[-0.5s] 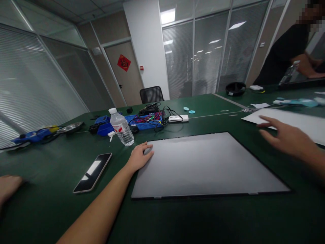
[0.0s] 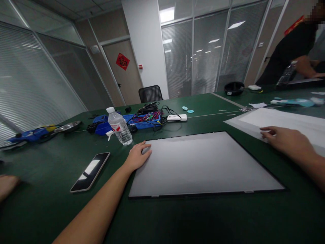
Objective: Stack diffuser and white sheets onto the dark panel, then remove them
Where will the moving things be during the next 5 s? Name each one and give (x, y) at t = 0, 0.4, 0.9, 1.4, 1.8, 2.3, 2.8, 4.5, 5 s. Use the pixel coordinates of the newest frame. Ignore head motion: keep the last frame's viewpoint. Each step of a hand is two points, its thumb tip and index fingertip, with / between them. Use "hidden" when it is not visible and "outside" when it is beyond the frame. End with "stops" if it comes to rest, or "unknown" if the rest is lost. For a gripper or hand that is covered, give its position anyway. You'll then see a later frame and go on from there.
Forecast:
translucent diffuser sheet: (264, 132) (272, 133) (263, 136) (225, 152) (220, 156) (208, 164) (196, 165) stops
translucent diffuser sheet: hidden hidden hidden (274, 134) (274, 134) (274, 134) (274, 134) (284, 139) (239, 141)
right hand: (260, 133)/(264, 131) (250, 135)/(255, 133) (245, 136)/(241, 133) (224, 158)/(215, 152) (230, 150)/(225, 147) (223, 159)/(213, 153) (225, 153)/(217, 149) (257, 135)/(264, 132) (235, 140)/(230, 134)

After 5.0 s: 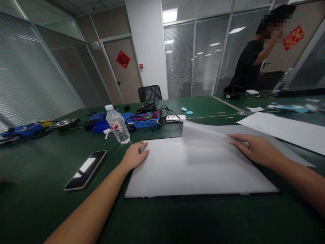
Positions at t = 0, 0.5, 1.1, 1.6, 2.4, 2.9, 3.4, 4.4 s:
translucent diffuser sheet: (236, 144) (209, 153) (195, 163) (192, 166) (193, 166) (193, 166) (193, 166) hidden
white sheet: (288, 130) (288, 130) (288, 130) (288, 130) (291, 131) (241, 141) (210, 158) (195, 165)
right hand: (232, 143)/(228, 137) (223, 153)/(216, 141) (217, 161)/(210, 151) (216, 164)/(207, 155) (279, 137)/(283, 139) (235, 149)/(233, 151) (229, 147)/(228, 148) (226, 146)/(229, 147)

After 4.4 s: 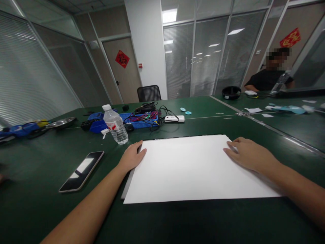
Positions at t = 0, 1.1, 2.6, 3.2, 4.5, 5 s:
right hand: (225, 147)/(228, 148) (225, 148)/(222, 141) (226, 148)/(223, 142) (226, 148)/(223, 142) (225, 145)/(224, 139) (245, 136)/(236, 129)

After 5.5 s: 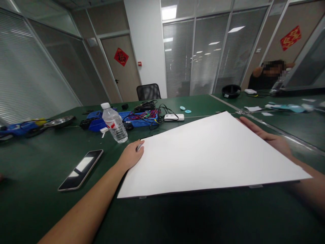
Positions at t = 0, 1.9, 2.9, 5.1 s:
dark display panel: (201, 166) (199, 152) (201, 143) (239, 180)
white sheet: (199, 156) (196, 142) (199, 136) (310, 142)
left hand: (143, 147)/(144, 141) (138, 141)/(140, 140) (144, 145)/(146, 144) (140, 141)/(142, 139)

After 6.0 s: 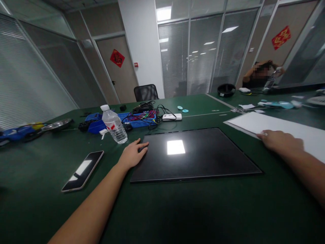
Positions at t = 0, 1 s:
white sheet: (282, 130) (202, 149)
right hand: (257, 132)/(266, 137) (218, 146)/(209, 143)

